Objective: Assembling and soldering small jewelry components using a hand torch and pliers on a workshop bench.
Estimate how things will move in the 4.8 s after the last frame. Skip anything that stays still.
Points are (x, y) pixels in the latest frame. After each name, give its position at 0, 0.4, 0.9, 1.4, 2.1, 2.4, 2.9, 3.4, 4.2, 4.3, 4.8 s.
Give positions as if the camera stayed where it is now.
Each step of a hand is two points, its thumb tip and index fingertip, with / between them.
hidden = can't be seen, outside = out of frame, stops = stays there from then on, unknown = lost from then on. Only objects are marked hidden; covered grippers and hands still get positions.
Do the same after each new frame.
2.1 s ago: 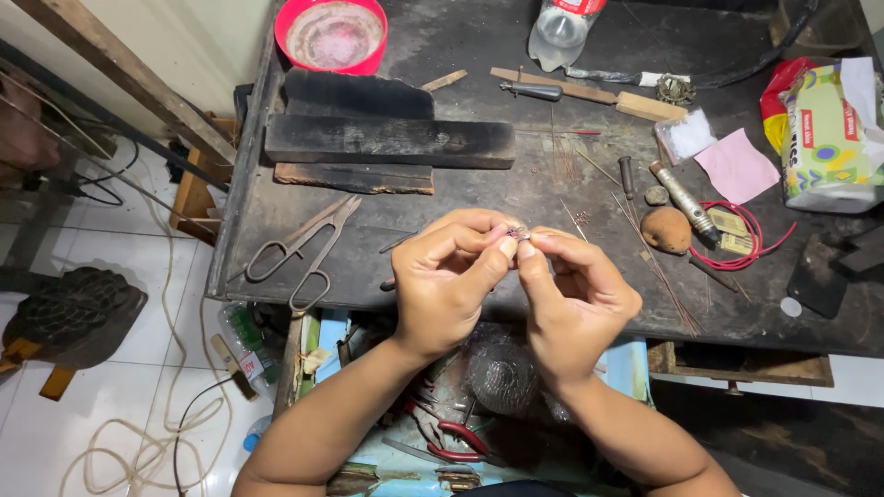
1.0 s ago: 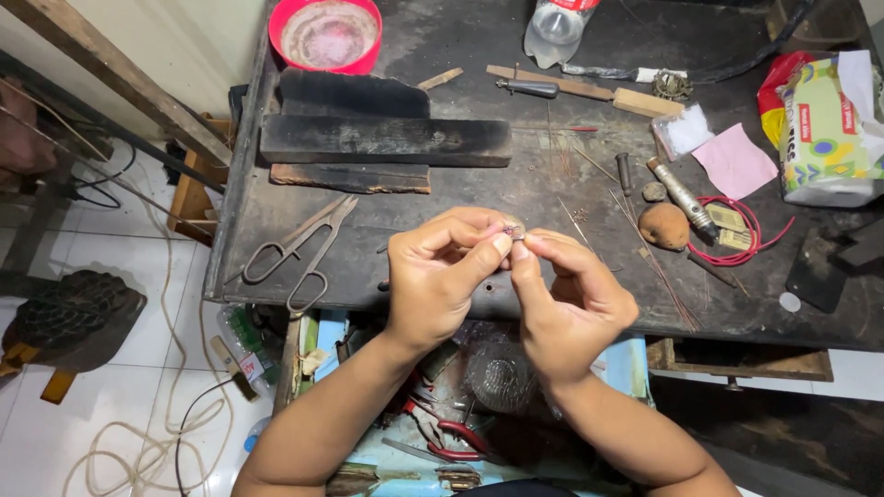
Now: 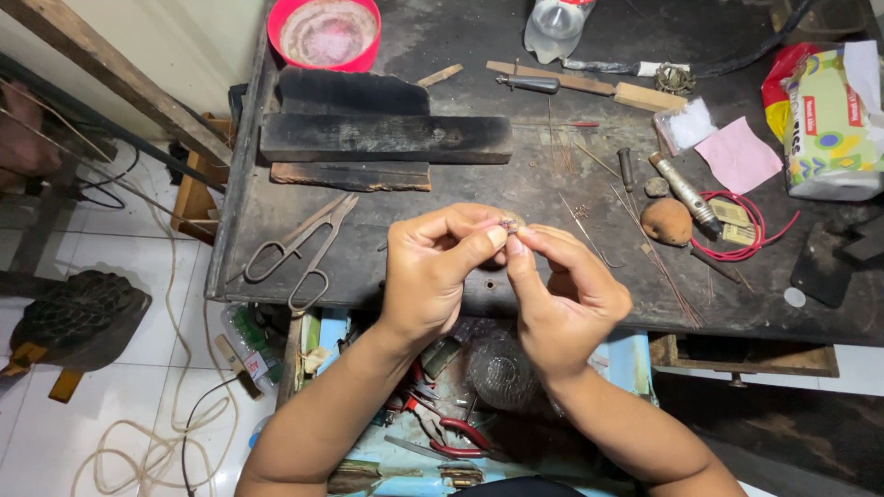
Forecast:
small beaded copper jewelry piece: (510, 226) (511, 229) (513, 231) (512, 229) (510, 235) (514, 243) (513, 241) (516, 240) (533, 273) (534, 278) (536, 283)
left hand: (506, 233)/(495, 245) (506, 236)/(499, 240) (506, 238)/(498, 244) (507, 237)/(495, 253) (509, 240)/(495, 253) (511, 250)/(500, 259) (511, 245)/(502, 261) (512, 247)/(505, 249) (519, 271)/(523, 266) (520, 275)/(524, 270) (521, 280)/(525, 277)
right hand: (506, 241)/(519, 239) (511, 244)/(526, 240) (511, 242)/(526, 243) (512, 239)/(526, 241) (516, 242)/(527, 244) (517, 250)/(530, 250) (516, 247)/(529, 251) (524, 249)/(535, 249) (524, 274)/(546, 273) (525, 279)/(550, 278) (529, 288)/(552, 287)

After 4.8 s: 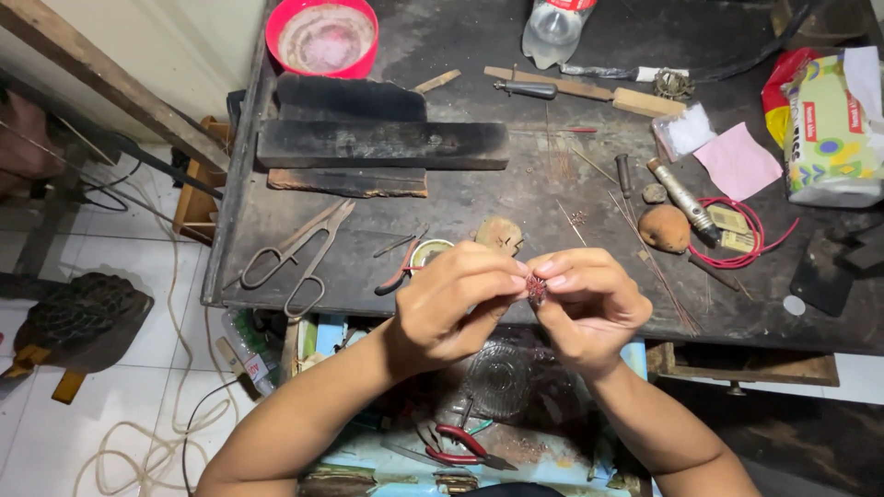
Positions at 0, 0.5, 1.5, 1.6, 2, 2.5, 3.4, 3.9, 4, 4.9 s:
left hand: (521, 286)/(525, 283) (524, 305)/(530, 296) (510, 321)/(535, 290) (512, 311)/(536, 290) (514, 314)/(538, 290) (518, 305)/(523, 287) (517, 297)/(525, 292) (511, 299)/(526, 294) stops

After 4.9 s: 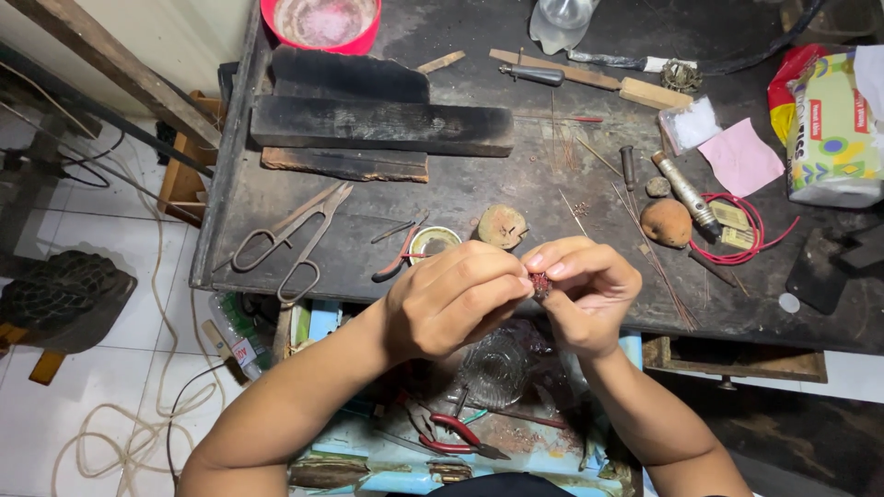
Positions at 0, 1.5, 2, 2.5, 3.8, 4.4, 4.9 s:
small beaded copper jewelry piece: (540, 283) (531, 293) (528, 291) (529, 281) (509, 292) stops
left hand: (520, 295)/(526, 280) (512, 313)/(531, 293) (508, 314)/(529, 288) (513, 289)/(515, 276) (481, 313)/(495, 289) stops
right hand: (533, 288)/(557, 278) (527, 294)/(541, 291) (526, 290)/(539, 291) (527, 281)/(554, 269) (508, 289)/(524, 288) stops

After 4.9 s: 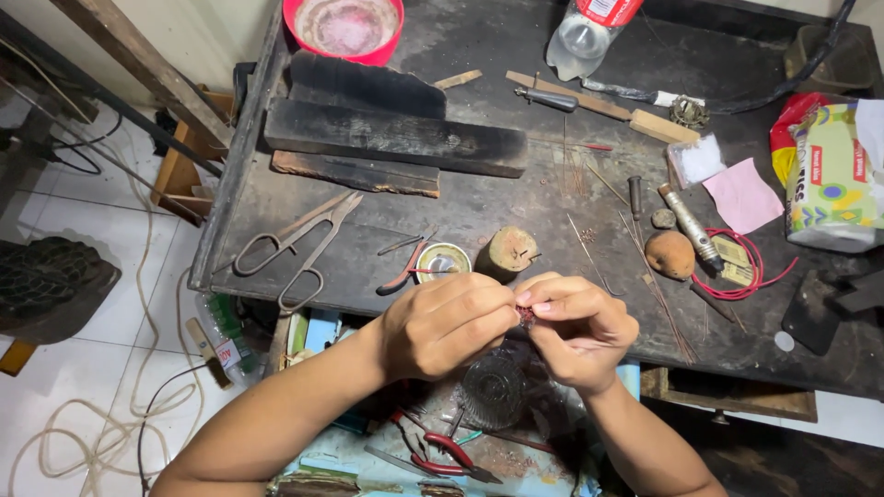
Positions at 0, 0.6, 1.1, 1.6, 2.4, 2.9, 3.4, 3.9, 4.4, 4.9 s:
small beaded copper jewelry piece: (525, 313) (527, 314) (533, 309) (532, 309) (528, 310) (530, 301) (533, 302) (531, 296) (534, 275) (527, 284)
left hand: (503, 337)/(519, 310) (504, 339)/(522, 309) (519, 325)/(522, 311) (517, 318)/(522, 308) (503, 336)/(524, 299) (515, 309)/(518, 293) (522, 301)/(526, 294) (526, 299)/(519, 289) (516, 287)/(508, 280) (517, 286)/(508, 281)
right hand: (524, 311)/(536, 314) (524, 315)/(538, 317) (528, 312)/(553, 306) (527, 315)/(548, 307) (523, 311)/(540, 310) (522, 306)/(543, 304) (520, 305)/(543, 298) (524, 301)/(551, 302) (529, 286)/(546, 282) (518, 297)/(540, 302)

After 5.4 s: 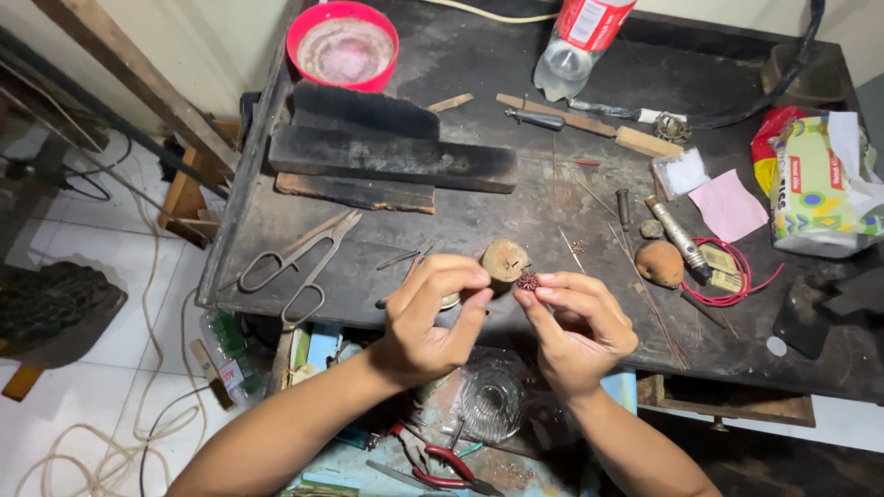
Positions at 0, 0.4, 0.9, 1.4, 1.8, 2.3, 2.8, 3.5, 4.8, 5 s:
small beaded copper jewelry piece: (526, 282) (538, 277) (535, 284) (534, 308) (541, 308) (543, 312) (533, 289) (533, 287) (521, 318) (522, 318)
small round flux tin: (442, 294) (442, 294) (438, 288) (460, 316) stops
thin red-handled applicator brush: (425, 288) (425, 288) (425, 288) (425, 288) (425, 288) (425, 288) (445, 311) stops
small pliers with worn red and black handles: (412, 269) (413, 273) (415, 277) (417, 280) (416, 274) (413, 276) (411, 281) (407, 274) (391, 269) (391, 269)
left hand: (491, 284)/(488, 279) (456, 320)/(433, 248) (446, 319)/(432, 255) (473, 344)/(454, 286) (447, 341)/(425, 300) (427, 324)/(428, 314) (425, 316)/(427, 313) (421, 307)/(413, 290) (499, 323)/(504, 308) (501, 324)/(504, 308)
right hand: (521, 294)/(542, 299) (531, 290)/(556, 294) (538, 294)/(544, 290) (551, 303)/(544, 303) (554, 304)/(554, 298) (554, 308)/(553, 304) (539, 293)/(539, 280) (539, 290)/(542, 274) (525, 322)/(535, 320) (526, 322)/(536, 320)

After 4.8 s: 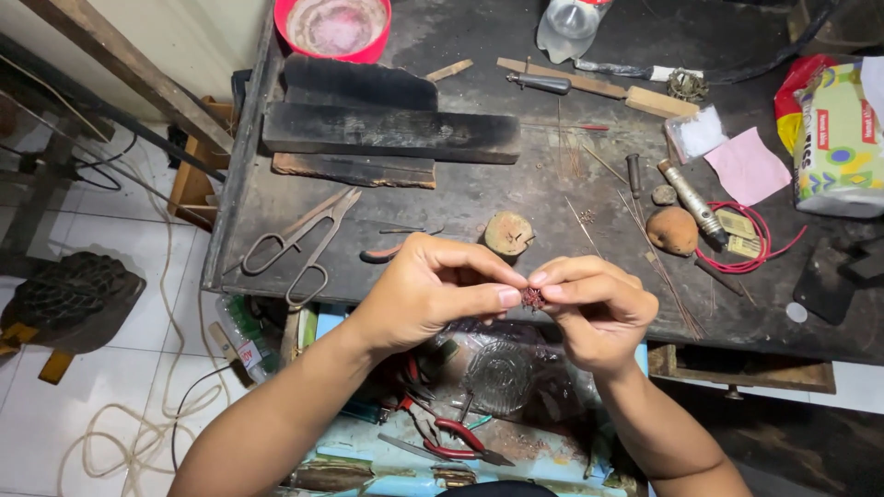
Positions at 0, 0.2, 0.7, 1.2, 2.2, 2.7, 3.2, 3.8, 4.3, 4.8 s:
small beaded copper jewelry piece: (532, 297) (532, 297) (532, 297) (530, 297) (529, 295) (527, 281) (537, 287) (549, 289) (503, 303) (500, 305)
left hand: (508, 303)/(513, 286) (510, 304)/(513, 286) (510, 303)/(513, 287) (508, 303)/(514, 288) (485, 278)/(495, 267) (432, 303)/(417, 275) (430, 301)/(429, 284) (423, 296)/(428, 291) (425, 303)/(427, 302) (425, 302)/(429, 304)
right hand: (536, 300)/(547, 298) (537, 300)/(547, 298) (533, 300)/(547, 301) (535, 301)/(547, 301) (532, 298)/(544, 298) (533, 289)/(542, 285) (544, 289)/(548, 284) (555, 291)/(560, 284) (504, 312)/(510, 290) (502, 313)/(505, 296)

